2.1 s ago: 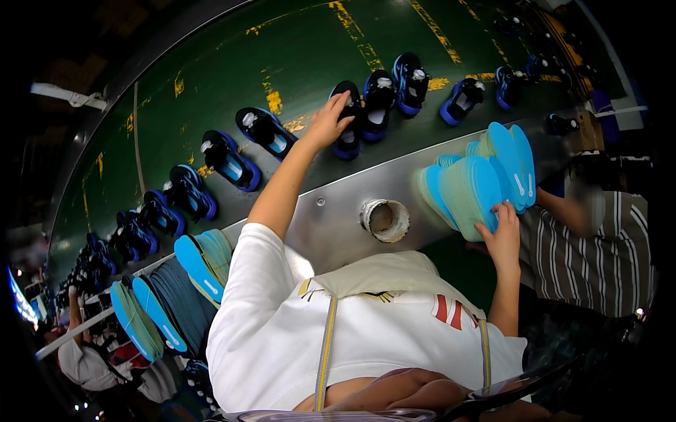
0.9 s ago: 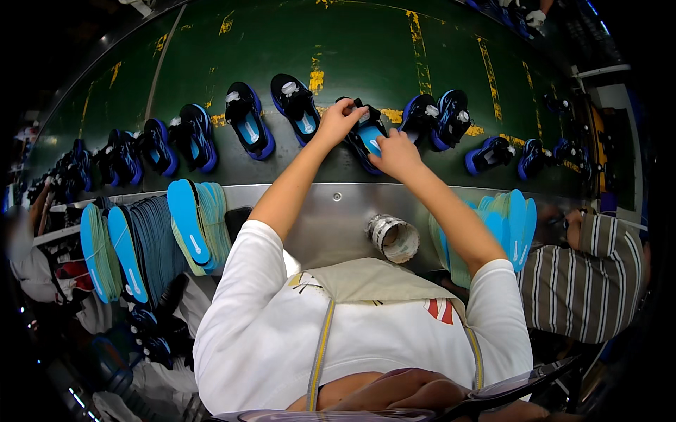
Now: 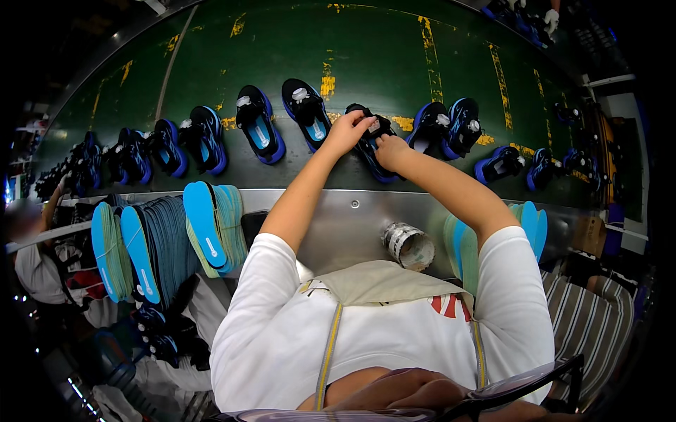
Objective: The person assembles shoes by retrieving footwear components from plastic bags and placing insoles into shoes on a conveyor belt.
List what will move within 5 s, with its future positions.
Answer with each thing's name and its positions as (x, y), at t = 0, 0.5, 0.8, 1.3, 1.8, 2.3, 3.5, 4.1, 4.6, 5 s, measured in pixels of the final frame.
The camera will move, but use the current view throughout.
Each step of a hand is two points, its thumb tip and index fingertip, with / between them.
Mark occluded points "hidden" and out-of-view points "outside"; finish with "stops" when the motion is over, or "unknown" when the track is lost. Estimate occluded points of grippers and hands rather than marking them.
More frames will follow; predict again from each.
black and blue sneaker: (372, 143) (374, 140) (389, 147) (369, 141) stops
black and blue sneaker: (428, 129) (428, 129) (428, 129) (428, 129) (429, 153) (419, 153) (409, 153) (410, 156) (403, 152) (372, 138)
blue insole: (378, 148) (375, 149) (369, 140) (352, 145) stops
blue insole: hidden hidden hidden (509, 261) (479, 182) (412, 151) (407, 157) (406, 158) (406, 159) (378, 146)
left hand: (371, 121)/(368, 125) (372, 136)/(374, 118) (368, 114)/(364, 109) (414, 113)/(421, 98) (431, 126)/(423, 120) (425, 129)/(420, 123) (411, 130)/(406, 126) (408, 127)/(401, 118) (406, 139)/(401, 125) (372, 119)/(370, 110)
right hand: (378, 157)/(382, 155) (371, 174)/(386, 179) (445, 207)/(447, 182) (509, 288)/(515, 285) (497, 214)/(494, 211) (425, 173)/(425, 169) (418, 171)/(419, 168) (415, 171)/(417, 170) (411, 187)/(412, 180) (529, 253)/(540, 238)

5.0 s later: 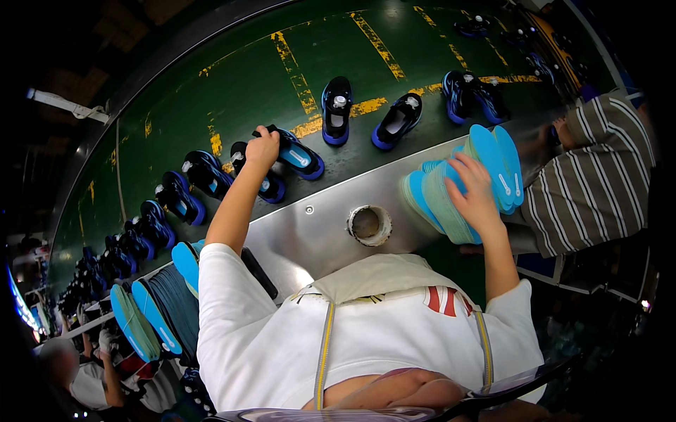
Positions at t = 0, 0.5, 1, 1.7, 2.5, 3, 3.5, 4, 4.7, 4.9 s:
black and blue sneaker: (292, 153) (277, 151) stops
black and blue sneaker: (336, 111) (336, 111) (342, 113) (329, 129) (328, 135) (331, 136) (325, 136) stops
blue insole: (297, 157) (281, 157) stops
blue insole: (461, 192) (462, 196) (415, 111) (334, 128) hidden hidden (336, 147) (331, 142) (327, 145) (327, 145)
left hand: (271, 142)/(267, 135) (278, 97)/(274, 105) (339, 94)/(328, 107) (321, 105)/(320, 128) (322, 109)/(321, 130) (318, 111)/(321, 133) (326, 127)/(316, 120) (310, 126)/(310, 121) (324, 93)/(321, 101) (390, 118)/(390, 93)
right hand: (448, 183)/(452, 164) (465, 235)/(480, 221) (427, 144)/(428, 116) (340, 138)/(339, 132) (340, 146)/(344, 146) (352, 150)/(350, 148) (343, 165)/(356, 161) (412, 149)/(401, 128) (515, 211)/(520, 204) (531, 207)/(531, 194)

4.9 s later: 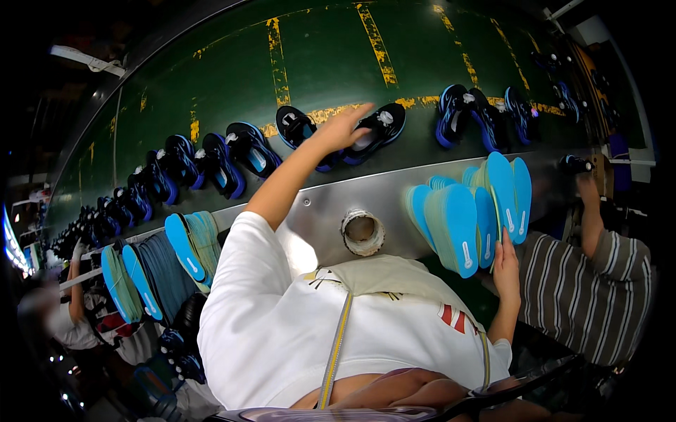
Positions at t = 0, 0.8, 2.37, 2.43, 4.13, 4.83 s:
blue insole: (502, 195) (383, 138) (373, 135) (373, 135) (364, 135) (364, 135)
blue insole: hidden hidden hidden hidden (488, 216) (529, 166)
left hand: (369, 129)/(373, 103) (368, 107)/(359, 110) (364, 108)/(355, 101) (365, 108)/(358, 100) (384, 82)/(382, 89) (451, 96)/(444, 82)
right hand: (499, 244)/(505, 229) (387, 141)/(389, 141) (383, 147)/(385, 145) (383, 149)/(387, 145) (486, 251)/(503, 235) (528, 195)/(538, 177)

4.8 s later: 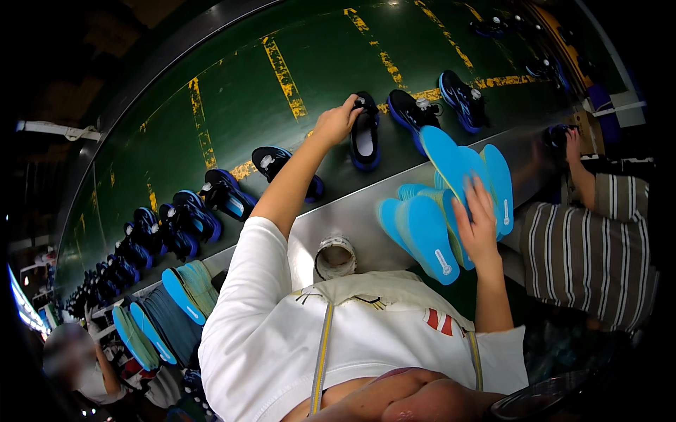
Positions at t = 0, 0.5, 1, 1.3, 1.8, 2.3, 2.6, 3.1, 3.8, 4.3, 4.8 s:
black and blue sneaker: (364, 131) (348, 146) (347, 146) (351, 146) (349, 145) (349, 146) (347, 147) stops
black and blue sneaker: (415, 120) (415, 120) (415, 120) (415, 120) (415, 120) (415, 120) (415, 120) (415, 120) (415, 120) (417, 125) (387, 126)
blue insole: (452, 169) (361, 151) (350, 143) (356, 148) (351, 147) (351, 152) (351, 156) (357, 154) stops
blue insole: hidden hidden hidden hidden hidden hidden hidden hidden (486, 207) (497, 209) (450, 149)
left hand: (360, 111)/(353, 98) (341, 122)/(329, 126) (343, 124)/(331, 127) (345, 126)/(336, 129) (342, 125)/(334, 124) (338, 120)/(326, 119) (346, 137)/(340, 123) (341, 134)/(339, 131) (333, 97)/(333, 103) (430, 118)/(413, 97) (378, 95)/(367, 106)
right hand: (454, 205)/(464, 181) (377, 159)/(378, 159) (353, 155)/(357, 149) (367, 165)/(370, 156) (357, 157)/(359, 156) (357, 160)/(360, 155) (352, 172)/(369, 174) (424, 183)/(420, 159) (487, 232)/(500, 211) (506, 230)/(504, 227) (455, 150)/(452, 154)

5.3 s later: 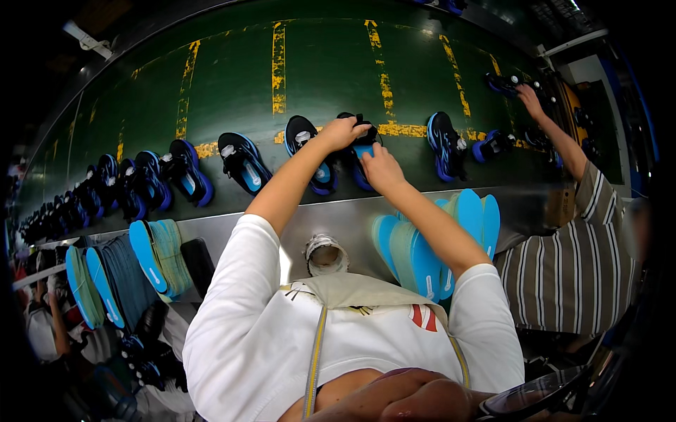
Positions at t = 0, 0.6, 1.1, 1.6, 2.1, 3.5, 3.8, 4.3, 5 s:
black and blue sneaker: (360, 151) (360, 151) (358, 153) (358, 154) (355, 154) (356, 136) stops
black and blue sneaker: (446, 147) (446, 147) (446, 147) (446, 147) (446, 147) (446, 147) (409, 144) (409, 149) (406, 149)
blue insole: hidden hidden hidden hidden hidden (458, 254) (458, 249) (481, 177) (413, 151)
left hand: (367, 127)/(352, 129) (358, 126)/(345, 137) (356, 128)/(344, 137) (355, 128)/(341, 130) (357, 145)/(350, 133) (383, 128)/(372, 134) (419, 155)/(410, 130) (415, 121)/(401, 136) (411, 118)/(401, 137)
right hand: (365, 163)/(368, 162) (367, 168)/(368, 166) (363, 169)/(365, 166) (365, 168)/(368, 166) (362, 171)/(364, 168) (451, 196)/(455, 180) (446, 281)/(464, 272) (481, 206)/(484, 197) (412, 165)/(413, 162)

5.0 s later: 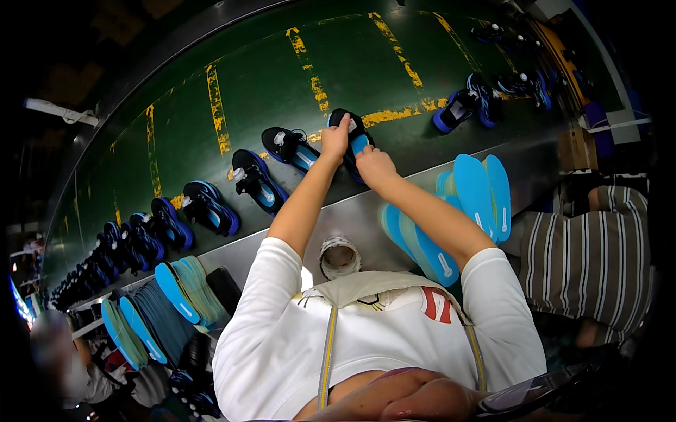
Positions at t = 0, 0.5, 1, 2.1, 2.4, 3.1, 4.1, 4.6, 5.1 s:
black and blue sneaker: (455, 111) (455, 111) (455, 111) (455, 111) (455, 111) (427, 117) (395, 123) (399, 132) (402, 136)
blue insole: (360, 146) (361, 148) (358, 149) (360, 151) (360, 152) (364, 157) (371, 160) stops
blue insole: hidden hidden hidden hidden hidden hidden (488, 209) (490, 211) (466, 153)
left hand: (346, 114)/(342, 136) (345, 117)/(345, 133) (348, 122)/(348, 129) (341, 125)/(332, 123) (352, 136)/(346, 129) (344, 138)/(343, 134) (403, 116)/(385, 107) (397, 109)/(383, 110) (395, 109)/(383, 117)
right hand: (363, 160)/(364, 157) (365, 156)/(369, 151) (365, 157)/(364, 157) (365, 175)/(374, 172) (364, 181)/(371, 175) (416, 136)/(417, 128) (488, 237)/(500, 227) (491, 239)/(503, 234) (483, 167)/(478, 167)

